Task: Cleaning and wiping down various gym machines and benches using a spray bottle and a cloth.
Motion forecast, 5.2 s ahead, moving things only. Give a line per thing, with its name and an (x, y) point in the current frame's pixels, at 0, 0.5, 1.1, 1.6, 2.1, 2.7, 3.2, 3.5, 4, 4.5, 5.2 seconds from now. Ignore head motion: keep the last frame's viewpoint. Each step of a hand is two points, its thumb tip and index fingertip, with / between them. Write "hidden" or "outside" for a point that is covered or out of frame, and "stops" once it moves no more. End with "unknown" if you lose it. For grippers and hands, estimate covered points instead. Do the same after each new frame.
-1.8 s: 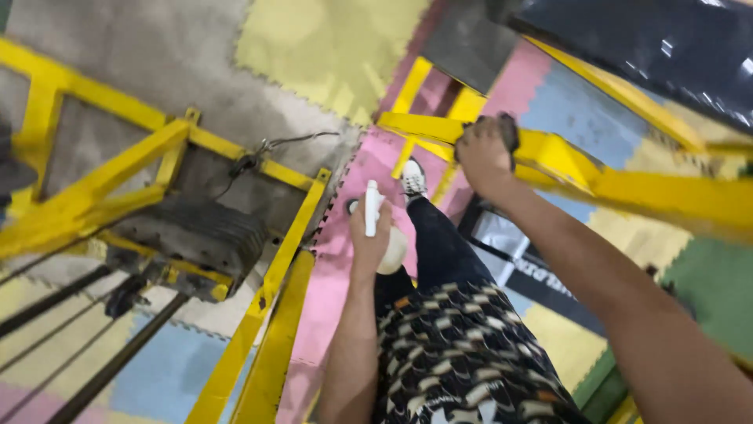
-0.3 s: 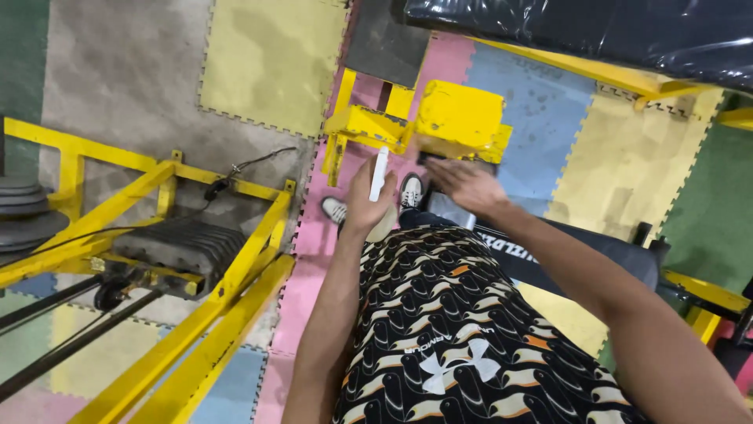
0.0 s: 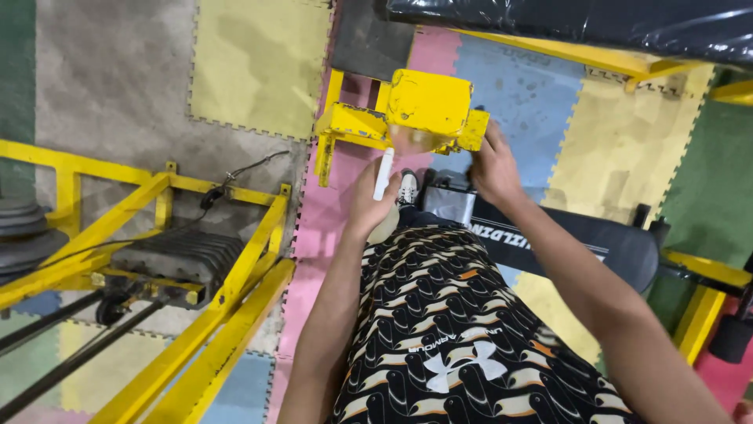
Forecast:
white spray bottle: (384, 197) (377, 202) (377, 191) (388, 188) (414, 192) (412, 213) (402, 213) (413, 199) (402, 194) (384, 188) (361, 186)
round grey cloth with dark edge: (480, 159) (463, 170) (468, 169) (471, 158) (474, 147) (412, 188) (412, 115) (411, 125) (406, 129) (384, 146) (350, 130)
left hand: (399, 175)/(390, 158) (395, 186)/(395, 169) (398, 177)/(398, 157) (409, 178)/(406, 169) (420, 174)/(404, 160) (400, 197)/(388, 196) (394, 199)/(383, 196) (405, 188)/(395, 184) (396, 183)/(388, 182) (375, 178)/(370, 178) (354, 177)/(349, 177)
right hand: (477, 154)/(467, 129) (438, 179)/(439, 150) (439, 175)/(439, 143) (447, 137)/(441, 136) (444, 151)/(432, 145) (425, 186)/(400, 190) (407, 142)/(397, 131) (409, 148)/(400, 138) (406, 147)/(397, 140) (385, 150)/(382, 141) (360, 140)/(345, 131)

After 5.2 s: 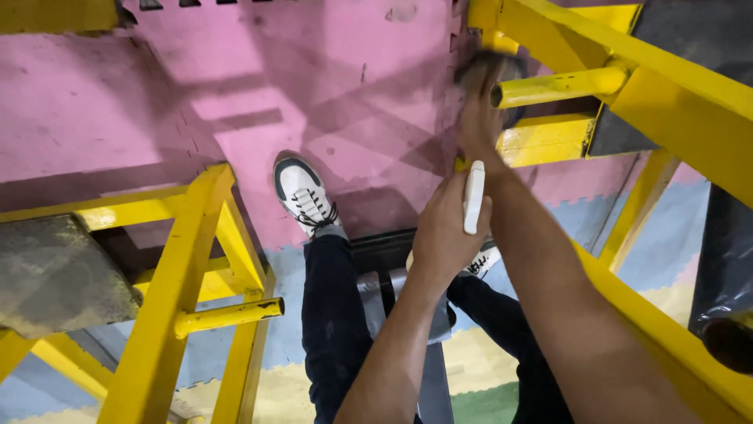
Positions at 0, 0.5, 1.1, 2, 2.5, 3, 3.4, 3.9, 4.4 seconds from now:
white spray bottle: (468, 221) (469, 218) (454, 225) (504, 394) outside outside outside outside outside
round grey cloth with dark edge: (488, 78) (476, 145) (499, 171) (542, 288) outside outside outside outside outside
left hand: (488, 200)/(474, 178) (487, 196)/(475, 169) (474, 205)/(462, 179) (559, 368)/(542, 320) outside outside outside outside outside
right hand: (470, 104)/(484, 67) (464, 133)/(471, 108) (469, 181)/(478, 154) (537, 321)/(543, 274) outside outside outside outside outside

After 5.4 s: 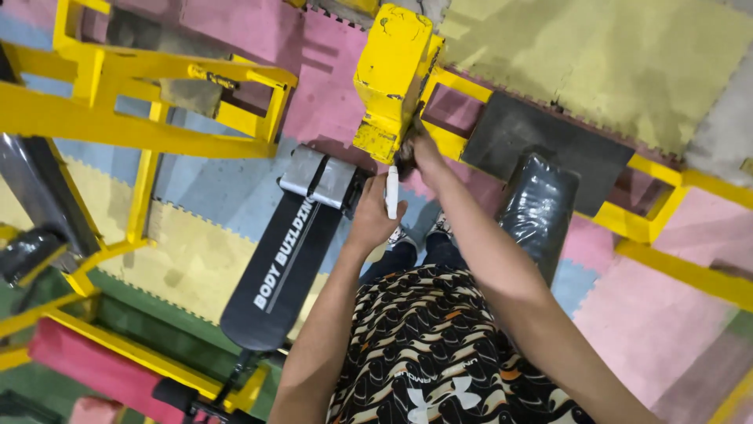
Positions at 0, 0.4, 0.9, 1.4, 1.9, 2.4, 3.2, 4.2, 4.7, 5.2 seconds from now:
white spray bottle: (392, 206) (383, 211) (431, 166) (445, 127) (442, 113) (440, 142) (438, 151) (392, 196) (390, 196) (416, 181)
round grey cloth with dark edge: (408, 147) (412, 135) (434, 49) (424, 69) (422, 79) (437, 83) (433, 62) (393, 144) (391, 153) (445, 176)
left hand: (404, 204)/(390, 172) (403, 203)/(392, 172) (450, 150)/(433, 126) (460, 113)/(443, 102) (453, 103)/(436, 90) (451, 127)/(435, 119) (455, 136)/(441, 121) (405, 193)/(397, 180) (401, 190)/(395, 181) (428, 168)/(421, 170)
right hand: (410, 138)/(408, 115) (406, 150)/(420, 124) (452, 59)/(440, 23) (429, 84)/(422, 59) (427, 93)/(423, 73) (435, 100)/(441, 62) (427, 85)/(430, 42) (391, 155)/(390, 135) (396, 161)/(389, 144) (447, 179)/(443, 171)

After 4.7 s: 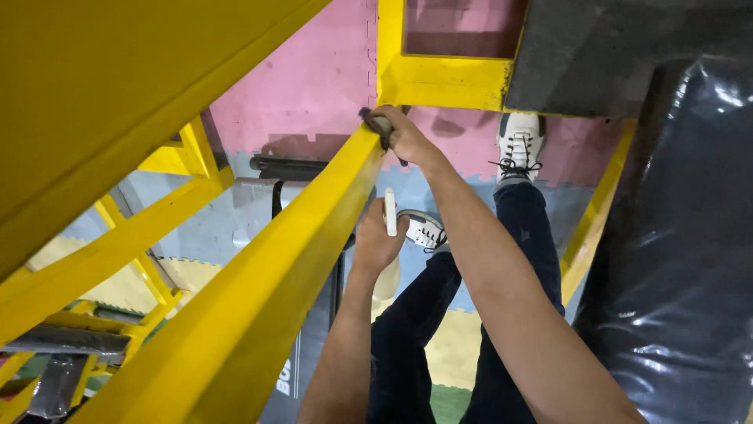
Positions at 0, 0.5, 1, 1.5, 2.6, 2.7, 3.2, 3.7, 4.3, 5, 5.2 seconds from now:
white spray bottle: (388, 237) (427, 192) (427, 176) (435, 167) (504, 116) (503, 106) (499, 27) outside outside (551, 85) (623, 130)
round grey cloth with dark edge: (379, 126) (486, 126) (475, 74) (457, 86) (559, 52) (568, 37) outside outside outside (657, 7) outside
left hand: (406, 219)/(390, 204) (444, 162)/(432, 162) (441, 145)/(421, 133) (448, 132)/(429, 121) (525, 68)/(506, 63) (520, 58)/(505, 58) outside outside outside (588, 53)/(582, 44) (675, 111)/(667, 105)
right hand: (393, 137)/(370, 114) (492, 132)/(483, 117) (460, 108)/(453, 67) (459, 114)/(422, 108) (561, 61)/(562, 29) (572, 51)/(567, 23) outside outside outside (661, 49)/outside outside

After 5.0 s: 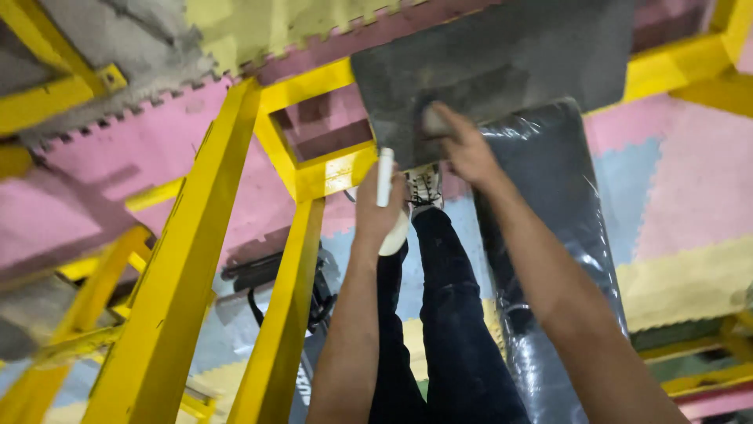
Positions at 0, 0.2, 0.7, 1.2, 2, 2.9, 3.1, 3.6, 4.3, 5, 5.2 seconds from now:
white spray bottle: (387, 201) (439, 216) (492, 232) (497, 235) (497, 235) (519, 244) (534, 251) (554, 258) (554, 277) (521, 280) (514, 286)
round grey cloth with dark edge: (433, 119) (562, 137) (623, 190) (539, 190) (504, 163) (575, 145) (534, 221) (556, 173) (565, 195) (533, 229) (560, 291)
left hand: (399, 177)/(394, 168) (460, 197)/(458, 190) (518, 225)/(500, 220) (528, 223)/(510, 205) (524, 214)/(511, 193) (546, 231)/(534, 206) (561, 239)/(555, 211) (583, 251)/(573, 224) (579, 274)/(572, 248) (544, 279)/(537, 262) (541, 285)/(532, 270)
right hand: (449, 140)/(439, 103) (560, 161)/(571, 117) (612, 216)/(644, 186) (515, 205)/(516, 190) (484, 197)/(479, 177) (563, 147)/(586, 130) (512, 231)/(528, 203) (531, 189)/(543, 166) (551, 196)/(562, 183) (517, 240)/(528, 217) (540, 293)/(543, 269)

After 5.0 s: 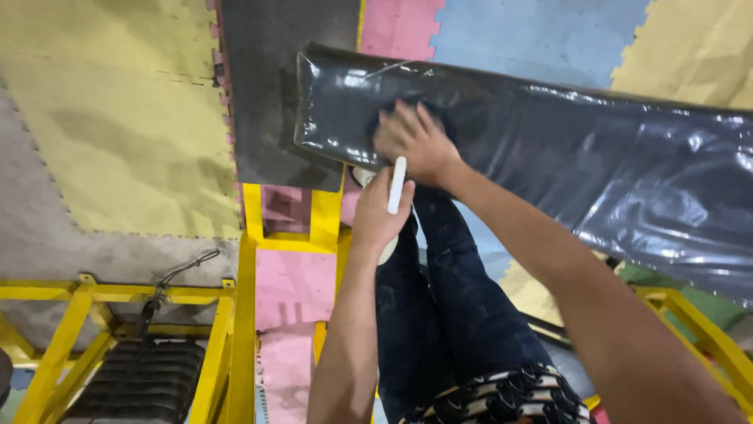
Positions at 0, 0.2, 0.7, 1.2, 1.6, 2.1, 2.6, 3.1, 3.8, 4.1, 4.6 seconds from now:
white spray bottle: (393, 207) (389, 219) (402, 228) (373, 238) (359, 244) (390, 241) (457, 237) (521, 253) (565, 230) (559, 228) (528, 255)
round grey cloth with dark edge: (408, 131) (484, 145) (432, 113) (434, 90) (415, 169) (434, 122) (586, 103) (604, 179) (633, 166) (626, 120) (655, 218)
left hand: (411, 184)/(400, 175) (408, 194)/(400, 186) (415, 211)/(404, 201) (383, 218)/(370, 201) (369, 223)/(359, 208) (410, 222)/(401, 205) (484, 218)/(472, 197) (550, 235)/(537, 214) (596, 208)/(578, 185) (588, 203)/(571, 187) (552, 231)/(534, 216)
right hand: (404, 156)/(393, 130) (465, 169)/(445, 150) (416, 140)/(407, 110) (407, 108)/(407, 74) (415, 193)/(385, 184) (421, 150)/(409, 117) (576, 106)/(597, 83) (577, 204)/(578, 174) (618, 191)/(610, 156) (594, 147)/(612, 100) (637, 251)/(625, 217)

